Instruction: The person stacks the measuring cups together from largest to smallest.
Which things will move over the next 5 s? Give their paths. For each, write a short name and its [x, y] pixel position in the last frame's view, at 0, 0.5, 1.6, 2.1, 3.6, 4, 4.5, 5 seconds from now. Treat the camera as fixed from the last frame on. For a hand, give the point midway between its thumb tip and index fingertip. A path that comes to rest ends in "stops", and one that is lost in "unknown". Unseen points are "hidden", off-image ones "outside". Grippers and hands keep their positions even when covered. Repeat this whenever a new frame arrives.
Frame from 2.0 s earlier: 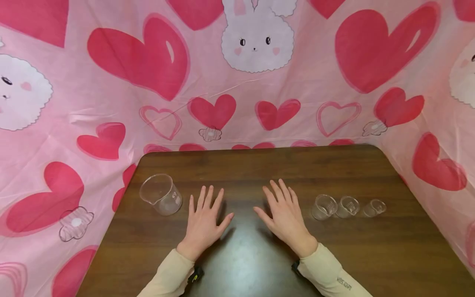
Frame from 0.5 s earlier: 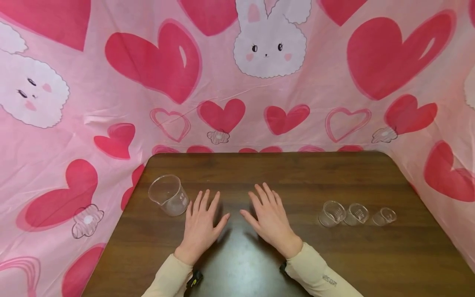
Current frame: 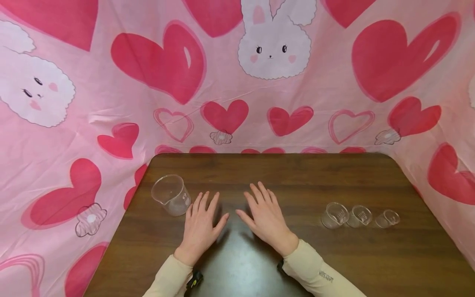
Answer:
left hand: [223, 206] [217, 206] [192, 202] [172, 200] [148, 195] [152, 194] [154, 193] [158, 193]
right hand: [241, 205] [234, 204] [216, 201] [211, 201] [184, 198] [181, 199] [179, 197] [180, 195]

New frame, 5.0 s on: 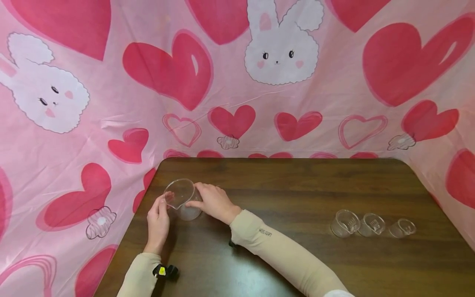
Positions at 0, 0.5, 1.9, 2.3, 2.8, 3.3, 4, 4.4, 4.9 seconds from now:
large clear glass beaker: [183, 199] [190, 200] [223, 204] [231, 206] [244, 209] [253, 209] [262, 212] [267, 214] [268, 217]
left hand: [165, 196] [172, 196] [207, 202] [215, 203] [231, 207] [244, 211] [254, 212] [261, 212] [264, 214]
right hand: [187, 199] [193, 199] [228, 201] [236, 203] [249, 205] [260, 206] [269, 210] [274, 213] [276, 217]

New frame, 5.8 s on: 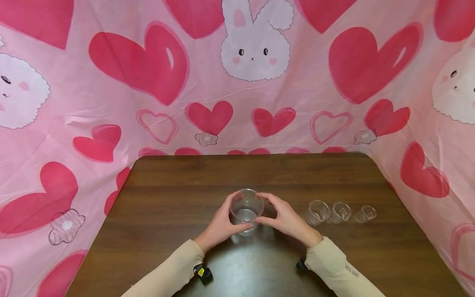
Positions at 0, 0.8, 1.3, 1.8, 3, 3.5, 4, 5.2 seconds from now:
medium clear glass beaker: [317, 213] [317, 213] [317, 213] [317, 213] [315, 212] [315, 211] [313, 210] [290, 204]
right hand: [255, 211] [285, 210] [299, 210] [313, 209] [317, 212] [318, 213] [314, 212] [292, 203]

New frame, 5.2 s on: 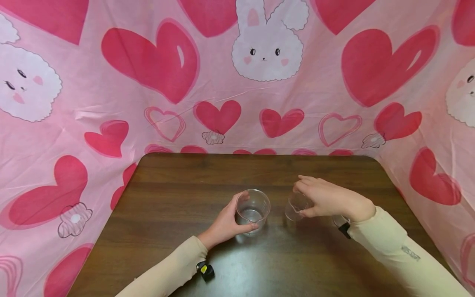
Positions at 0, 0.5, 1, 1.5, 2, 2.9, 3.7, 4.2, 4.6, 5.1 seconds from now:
medium clear glass beaker: [298, 206] [291, 199] [287, 195] [281, 193] [269, 193] [257, 200] [253, 208] [252, 210] [251, 212] [250, 213]
right hand: [299, 206] [294, 200] [289, 194] [282, 192] [269, 193] [258, 201] [253, 210] [252, 212] stops

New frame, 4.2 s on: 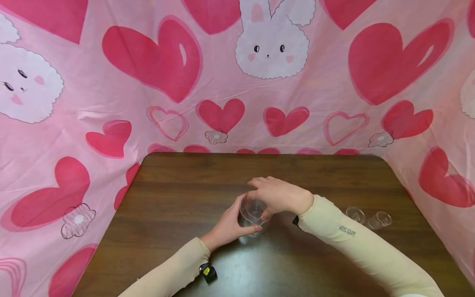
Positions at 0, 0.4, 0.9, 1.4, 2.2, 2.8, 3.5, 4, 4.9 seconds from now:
right hand: [256, 213] [256, 214] [255, 215] [254, 216] [254, 214] [256, 208] [271, 203] [286, 204] [309, 208]

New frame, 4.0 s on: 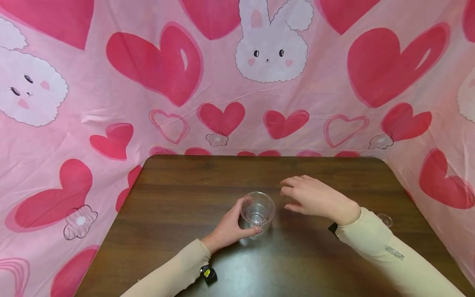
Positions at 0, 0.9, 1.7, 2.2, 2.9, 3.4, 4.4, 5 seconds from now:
right hand: [286, 205] [309, 209] [329, 212] [340, 215] [357, 219] [361, 221] [358, 222] [355, 224]

